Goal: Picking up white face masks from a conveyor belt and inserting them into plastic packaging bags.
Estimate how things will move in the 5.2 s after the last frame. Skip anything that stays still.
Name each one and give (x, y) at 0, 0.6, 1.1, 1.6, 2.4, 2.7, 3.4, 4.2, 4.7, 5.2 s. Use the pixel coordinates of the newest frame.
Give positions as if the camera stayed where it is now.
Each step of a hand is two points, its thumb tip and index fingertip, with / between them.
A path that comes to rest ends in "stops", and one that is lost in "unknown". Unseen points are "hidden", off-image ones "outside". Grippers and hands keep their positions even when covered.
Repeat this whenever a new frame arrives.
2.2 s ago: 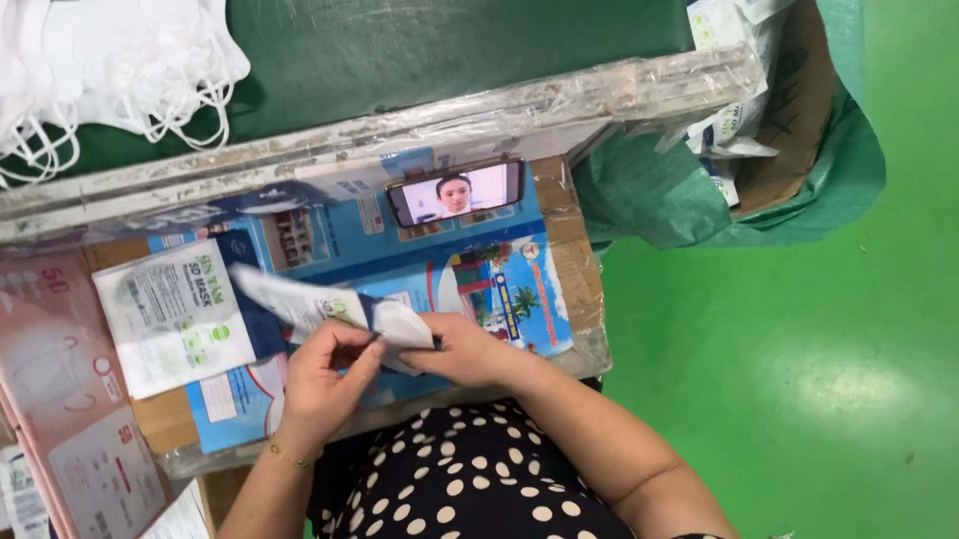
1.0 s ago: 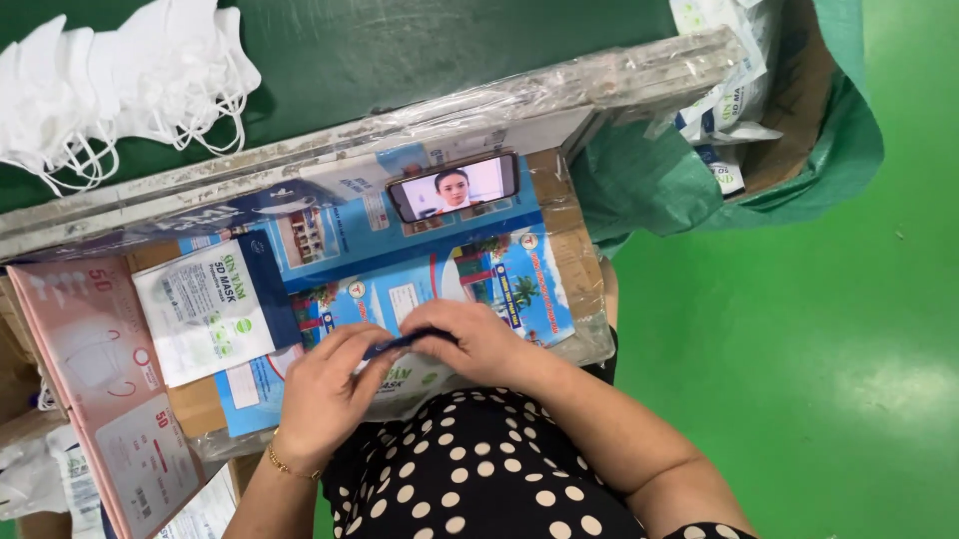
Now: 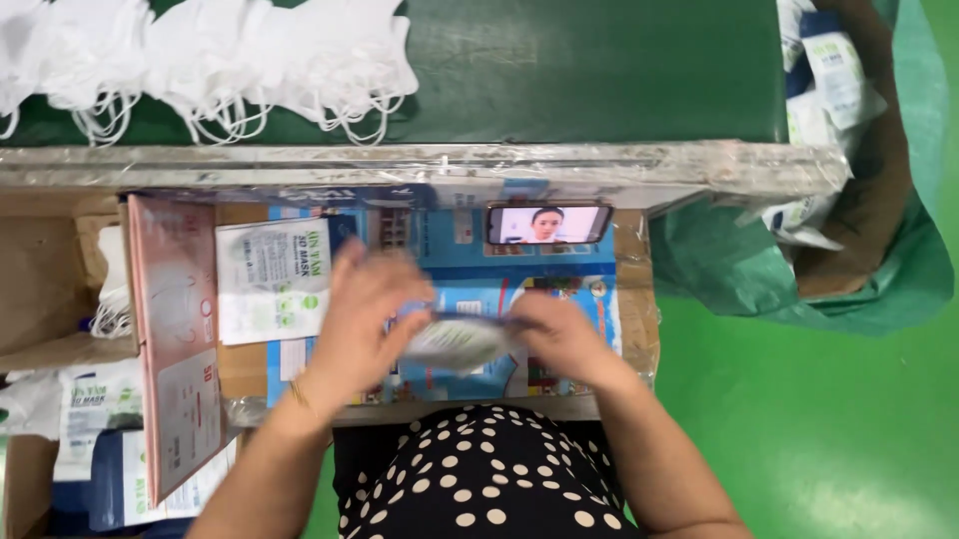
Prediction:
white and navy mask bag: (462, 341) (779, 90) (779, 90) (779, 90) (779, 90) (779, 90) (779, 90) hidden hidden hidden
white and navy mask bag: (279, 279) (279, 279) (279, 279) (279, 279) (279, 279) (279, 279) (268, 279) (381, 274) (394, 291) (429, 358)
stack of white face masks: (348, 57) (469, 70) (515, 291) (513, 371) (475, 338) (474, 329) (478, 310) (427, 343) (469, 304) hidden
small bunch of white face masks: hidden (338, 44) (338, 44) (505, 225) hidden hidden hidden hidden hidden hidden
left hand: (428, 318)/(427, 295) (414, 115)/(418, 68) (388, 184)/(381, 141) (459, 243)/(466, 216) (443, 333)/(466, 285) (447, 346)/(483, 301) (336, 287)/(330, 287) (409, 305)/(394, 313) (438, 323)/(416, 276) (463, 350)/(456, 329)
right hand: (522, 332)/(510, 321) (566, 300)/(564, 275) (532, 308)/(539, 276) (536, 356)/(536, 358) (466, 354)/(468, 310) (479, 328)/(467, 295) (500, 334)/(486, 299) (447, 352)/(463, 305) (466, 343)/(457, 329) (462, 371)/(459, 356)

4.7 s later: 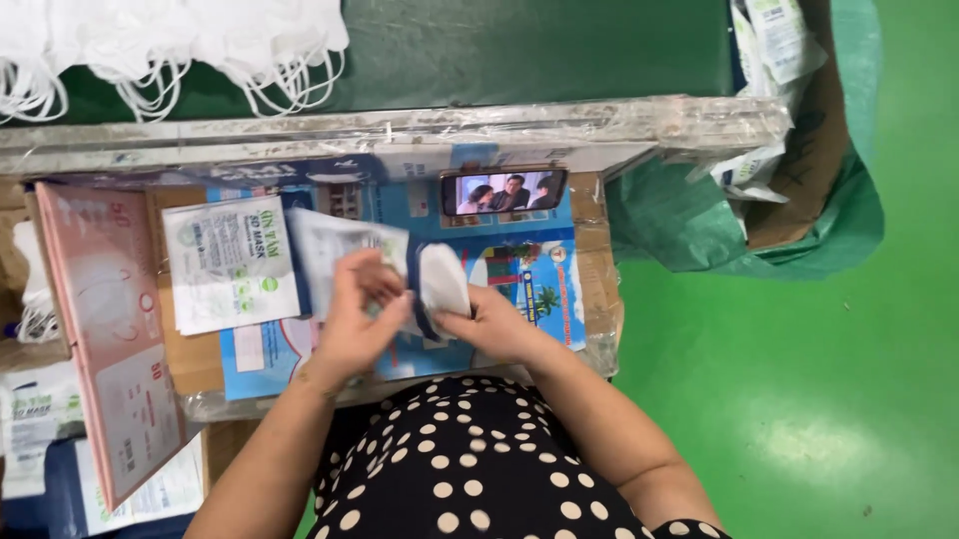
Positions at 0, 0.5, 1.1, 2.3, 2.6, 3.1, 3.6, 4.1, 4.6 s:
white and navy mask bag: (357, 269) (398, 336) (416, 336) (765, 45) (765, 45) (765, 45) (765, 45) hidden hidden
white and navy mask bag: (234, 262) (234, 262) (234, 262) (234, 262) (234, 262) (234, 262) (242, 265) (243, 270) (345, 260)
stack of white face masks: (277, 33) (277, 33) (277, 33) (454, 283) (447, 291) (450, 311) (460, 281) (441, 315) (437, 298)
left hand: (407, 301)/(381, 255) (434, 326)/(426, 306) (420, 311)/(404, 313) (405, 312)/(365, 221) (433, 308)/(434, 233) (398, 304)/(399, 270) (320, 260)/(311, 239) (304, 246)/(292, 248) (396, 297)/(385, 301)
right hand: (438, 321)/(428, 308) (436, 350)/(433, 336) (452, 317)/(450, 313) (476, 295)/(479, 260) (447, 312)/(444, 273) (467, 326)/(451, 303) (479, 294)/(480, 277) (465, 333)/(445, 298) (430, 305)/(438, 278)

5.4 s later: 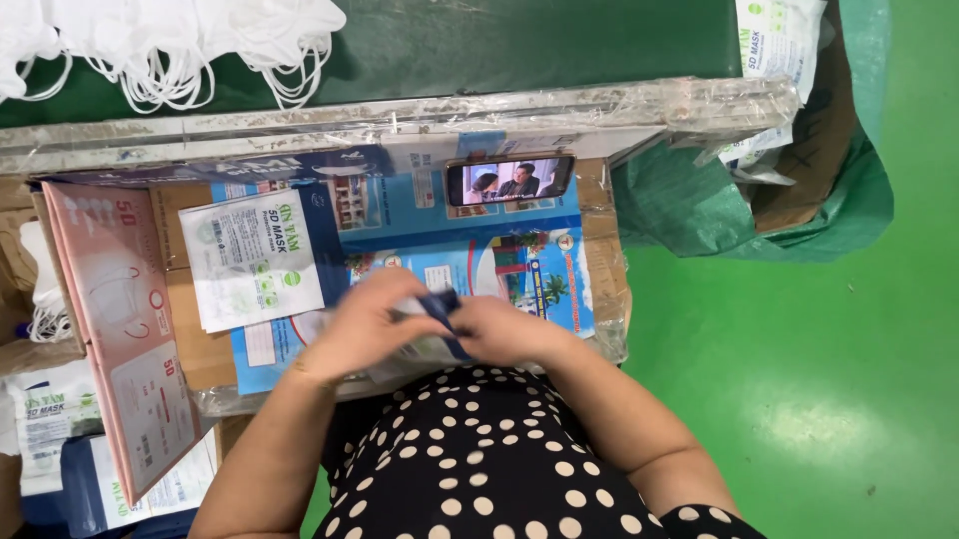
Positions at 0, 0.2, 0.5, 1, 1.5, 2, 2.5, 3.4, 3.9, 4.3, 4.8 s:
white and navy mask bag: (412, 337) (411, 336) (421, 337) (539, 184) (790, 16) hidden hidden hidden hidden hidden hidden
white and navy mask bag: (261, 258) (261, 258) (261, 258) (261, 258) (261, 258) (261, 258) (261, 258) (250, 262) (324, 249) (373, 284) (422, 331)
stack of white face masks: (282, 30) (282, 30) (282, 30) (282, 30) outside (453, 263) (450, 260) (477, 249) (413, 293) (442, 279) hidden
left hand: (441, 330)/(433, 302) (415, 305)/(415, 292) (425, 311)/(416, 308) (367, 167)/(348, 122) (362, 43)/outside (409, 288)/(369, 204) (442, 287)/(438, 214) (332, 257)/(317, 239) (406, 290)/(391, 287) (396, 274)/(381, 239) (447, 322)/(436, 299)
right hand: (454, 340)/(441, 335) (443, 324)/(435, 312) (439, 306)/(434, 298) (595, 211)/(557, 230) (556, 245)/(545, 231) (479, 285)/(482, 240) (461, 285)/(459, 246) (482, 281)/(484, 252) (435, 290)/(438, 262) (447, 311)/(434, 295) (459, 334)/(447, 321)

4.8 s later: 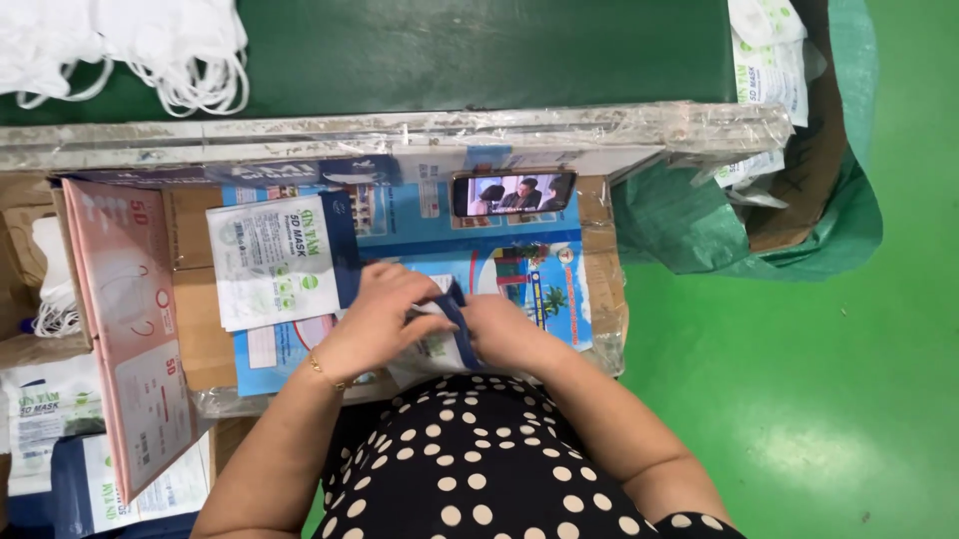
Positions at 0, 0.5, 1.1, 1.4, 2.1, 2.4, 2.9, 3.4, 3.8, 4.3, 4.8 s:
white and navy mask bag: (427, 332) (423, 335) (430, 332) (429, 322) (802, 48) stops
stack of white face masks: (183, 33) (183, 33) (183, 33) (183, 33) outside (477, 219) (449, 273) (458, 282) (459, 274) (448, 282) (458, 300)
left hand: (448, 327)/(438, 304) (435, 304)/(423, 302) (438, 308)/(437, 297) (425, 303)/(418, 297) (318, 26)/outside (416, 238)/(414, 198) (426, 297)/(436, 246) (428, 300)/(438, 233) (435, 303)/(438, 237) (418, 292)/(417, 232) (432, 319)/(455, 283)
right hand: (458, 340)/(447, 326) (451, 303)/(448, 297) (455, 305)/(449, 297) (454, 310)/(462, 306) (575, 248)/(563, 229) (524, 263)/(517, 194) (450, 302)/(456, 246) (453, 301)/(467, 242) (459, 303)/(463, 253) (457, 304)/(458, 270) (462, 310)/(444, 288)

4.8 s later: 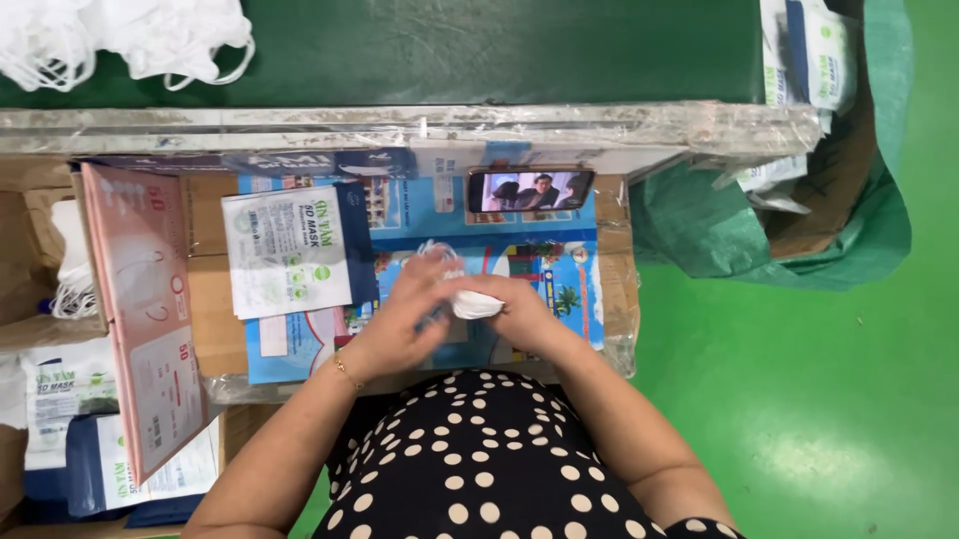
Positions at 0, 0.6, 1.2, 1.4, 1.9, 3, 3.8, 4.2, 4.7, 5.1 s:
white and navy mask bag: (297, 249) (282, 255) (341, 234) (372, 242) (400, 291) (438, 332) (827, 63) stops
stack of white face masks: (470, 301) (452, 278) (408, 295) (451, 278) (442, 298) hidden hidden hidden hidden hidden
stack of white face masks: (177, 33) (177, 33) (177, 33) (177, 33) (177, 33) (177, 33) outside (468, 254) (459, 282) (466, 300)
left hand: (443, 319)/(467, 284) (353, 257)/(342, 240) (388, 257)/(370, 265) (410, 279)/(398, 277) (416, 274)/(402, 236) (429, 303)/(423, 298) (362, 33)/outside (438, 281)/(410, 201) (443, 283)/(447, 230) (451, 325)/(477, 266)
right hand: (472, 311)/(455, 288) (480, 296)/(458, 265) (424, 309)/(434, 281) (449, 289)/(454, 262) (434, 328)/(427, 307) (450, 312)/(448, 306) (570, 264)/(563, 243) (496, 276)/(500, 236) (459, 305)/(457, 268) (453, 319)/(458, 256)

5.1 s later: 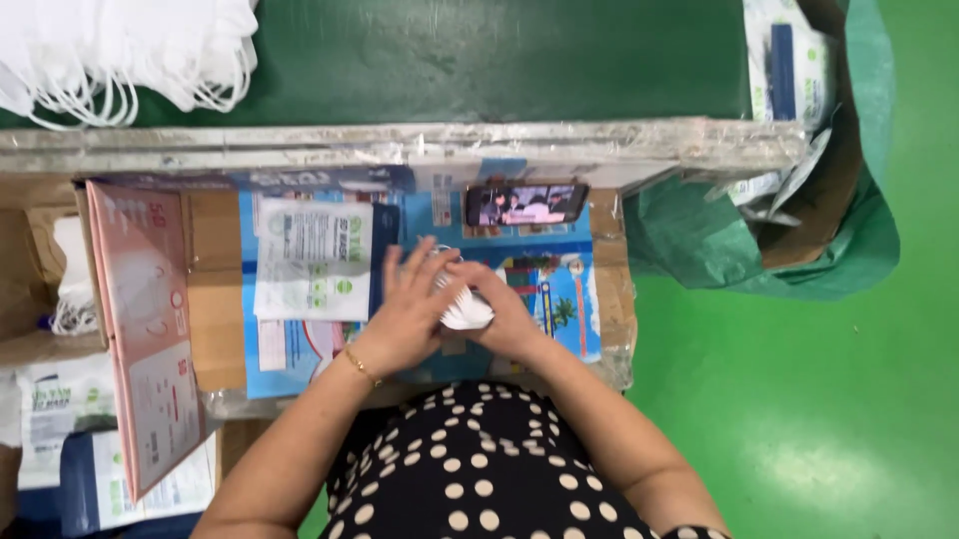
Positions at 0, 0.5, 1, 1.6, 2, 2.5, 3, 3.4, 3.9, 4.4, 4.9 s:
white and navy mask bag: (322, 259) (314, 250) (314, 255) (385, 244) (419, 302) (444, 341) (447, 344) (434, 344) (428, 341) (448, 326) (595, 154)
stack of white face masks: (463, 304) (530, 304) (454, 288) (441, 293) (466, 282) hidden hidden hidden hidden hidden hidden
left hand: (447, 330)/(474, 272) (382, 271)/(373, 242) (383, 261)/(373, 245) (420, 286)/(404, 281) (438, 285)/(417, 252) (455, 334)/(447, 308) (442, 311)/(438, 303) (442, 309)/(436, 299) (436, 307)/(440, 292) (435, 304)/(431, 297) (381, 118)/(344, 49)
right hand: (450, 324)/(455, 262) (501, 298)/(496, 268) (483, 308)/(459, 280) (441, 299)/(451, 267) (460, 319)/(448, 305) (467, 351)/(460, 338) (459, 308)/(452, 298) (460, 304)/(454, 294) (462, 313)/(452, 288) (456, 313)/(451, 297) (602, 234)/(588, 213)

